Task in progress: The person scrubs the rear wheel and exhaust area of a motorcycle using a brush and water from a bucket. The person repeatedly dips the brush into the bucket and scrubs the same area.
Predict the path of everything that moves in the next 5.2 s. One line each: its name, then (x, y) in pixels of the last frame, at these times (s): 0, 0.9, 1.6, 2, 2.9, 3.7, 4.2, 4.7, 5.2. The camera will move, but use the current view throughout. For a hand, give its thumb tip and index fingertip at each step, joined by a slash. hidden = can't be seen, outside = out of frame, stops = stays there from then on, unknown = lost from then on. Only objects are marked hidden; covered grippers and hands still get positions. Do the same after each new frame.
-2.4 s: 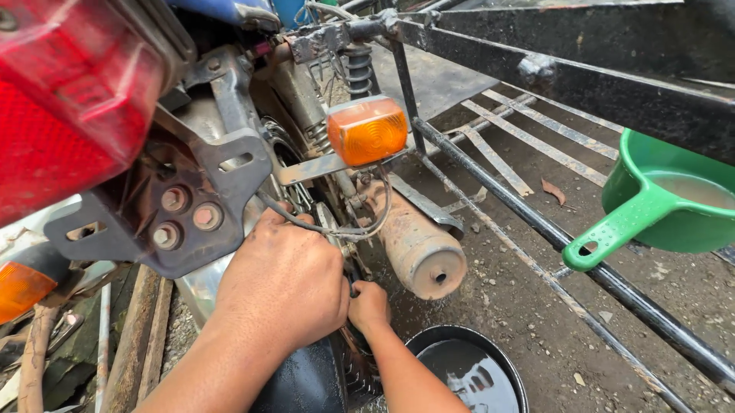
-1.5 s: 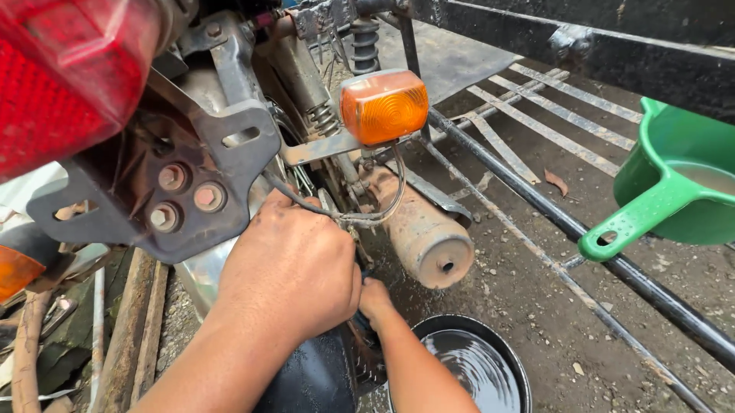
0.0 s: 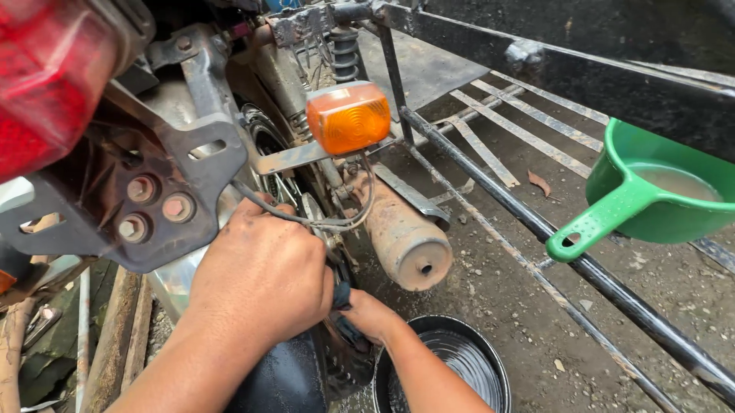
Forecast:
dark wet scrubbing rag: (342, 303) (332, 286) (419, 375) (342, 312) (354, 319) (332, 306) (334, 308) (334, 285) (332, 301)
right hand: (330, 309)/(322, 308) (318, 292)/(328, 306) (404, 357)/(414, 354) (335, 326)/(336, 321) (342, 320)/(331, 307) (327, 321)/(327, 314) (333, 316)/(326, 310) (323, 302)/(333, 301) (326, 270)/(318, 280)

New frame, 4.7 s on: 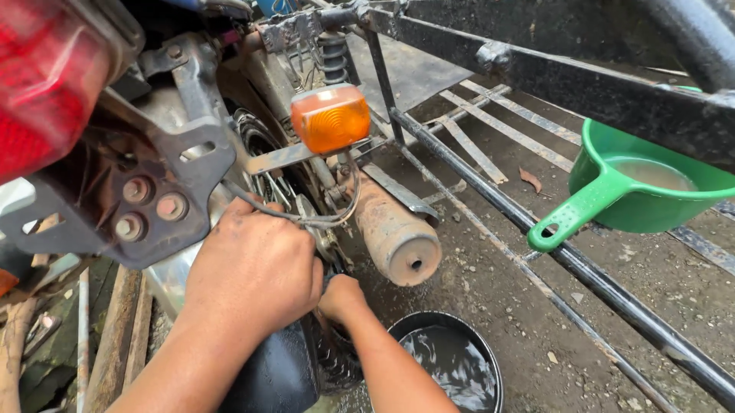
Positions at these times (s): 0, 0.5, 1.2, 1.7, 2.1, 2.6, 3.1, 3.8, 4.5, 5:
dark wet scrubbing rag: (328, 287) (326, 302) (337, 304) (336, 309) (336, 314) (343, 313) (348, 314) (342, 306) (341, 312) (332, 317)
right hand: (318, 304)/(328, 302) (320, 271)/(313, 283) (351, 293)/(346, 291) (331, 275)/(322, 277) (325, 277)/(322, 278) (343, 302)/(339, 300) (350, 293)/(345, 291) (336, 291)/(325, 294) (333, 320)/(325, 315) (334, 327)/(338, 319)

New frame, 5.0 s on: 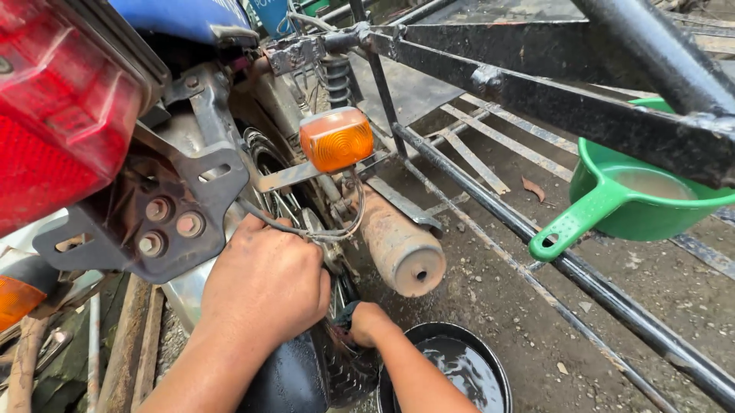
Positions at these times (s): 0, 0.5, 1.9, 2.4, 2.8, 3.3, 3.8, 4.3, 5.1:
dark wet scrubbing rag: (343, 321) (346, 291) hidden hidden (438, 353) (348, 332) (347, 334) (384, 328) (363, 335)
round black water basin: (443, 384) (443, 384) (453, 395) (456, 366) stops
left hand: (313, 274)/(295, 270) (318, 271)/(300, 272) (313, 266)/(289, 272) (311, 264)/(288, 269) (303, 263)/(283, 273) (309, 267)/(293, 265) (318, 270)/(294, 272) stops
right hand: (346, 331)/(349, 323) (340, 289)/(332, 296) (415, 337)/(408, 335) (423, 335)/(428, 315) (416, 334)/(424, 331) (340, 322)/(342, 329) (336, 313)/(336, 316) (388, 300)/(374, 313) (349, 319)/(344, 328)

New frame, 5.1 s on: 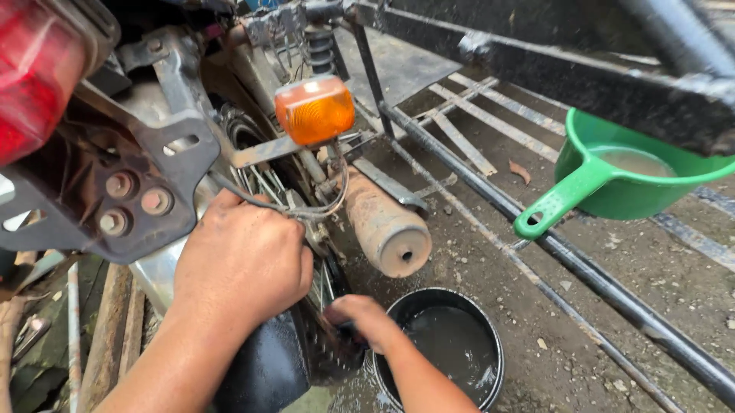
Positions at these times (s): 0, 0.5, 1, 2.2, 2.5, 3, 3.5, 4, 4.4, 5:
dark wet scrubbing rag: (345, 325) (335, 324) (327, 325) (325, 327) (326, 320) (351, 318) (346, 328) (346, 334) (343, 335) (352, 340)
left hand: (294, 252)/(272, 254) (292, 278)/(267, 263) (292, 274)/(268, 263) (295, 287)/(256, 280) (300, 286)/(259, 280) (299, 285)/(255, 280) (298, 286)/(251, 281) (299, 279)/(258, 275) (298, 283)/(261, 273) (296, 290)/(254, 283)
right hand: (331, 308)/(326, 317) (322, 312)/(319, 323) (315, 302)/(311, 325) (312, 300)/(323, 327) (322, 291)/(327, 318) (357, 292)/(344, 308) (332, 305)/(328, 321) (327, 308)/(333, 325) (320, 314)/(327, 326) (327, 321)/(326, 327)

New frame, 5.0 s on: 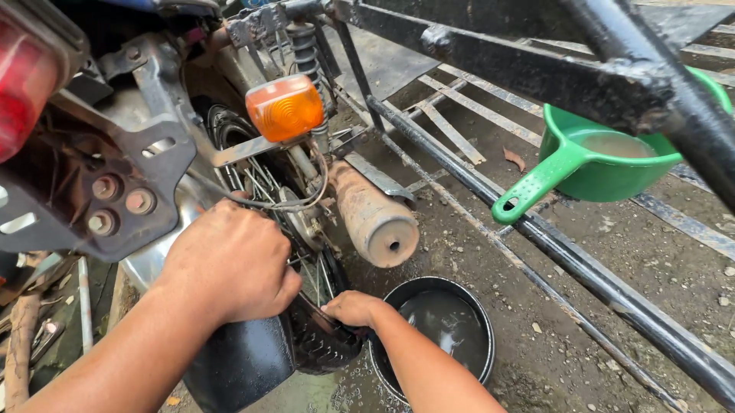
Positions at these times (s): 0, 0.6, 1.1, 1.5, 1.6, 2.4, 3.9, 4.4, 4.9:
dark wet scrubbing rag: (354, 328) (362, 326) (357, 325) (339, 319) (348, 307) (330, 297) (327, 301) stops
right hand: (328, 311)/(328, 317) (336, 301)/(333, 308) (326, 299)/(336, 306) (323, 294)/(330, 313) (336, 278)/(329, 301) (326, 284)/(326, 287) (312, 282)/(315, 281) stops

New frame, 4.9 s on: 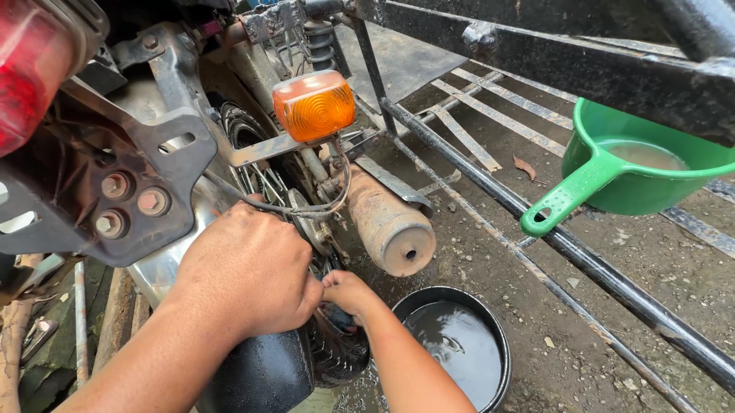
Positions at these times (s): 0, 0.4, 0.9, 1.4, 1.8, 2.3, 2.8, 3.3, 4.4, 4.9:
dark wet scrubbing rag: (338, 314) (338, 310) (338, 299) (333, 288) (332, 294) (325, 295) (324, 308) (334, 294) (338, 315) (345, 324)
right hand: (318, 294)/(321, 292) (332, 284)/(326, 292) (333, 267)/(331, 270) (327, 284)/(328, 277) (330, 291)/(332, 284) (319, 281)/(321, 281) (313, 284)/(324, 290) (330, 284)/(333, 274) (328, 293)/(334, 296) (328, 294)/(328, 296)

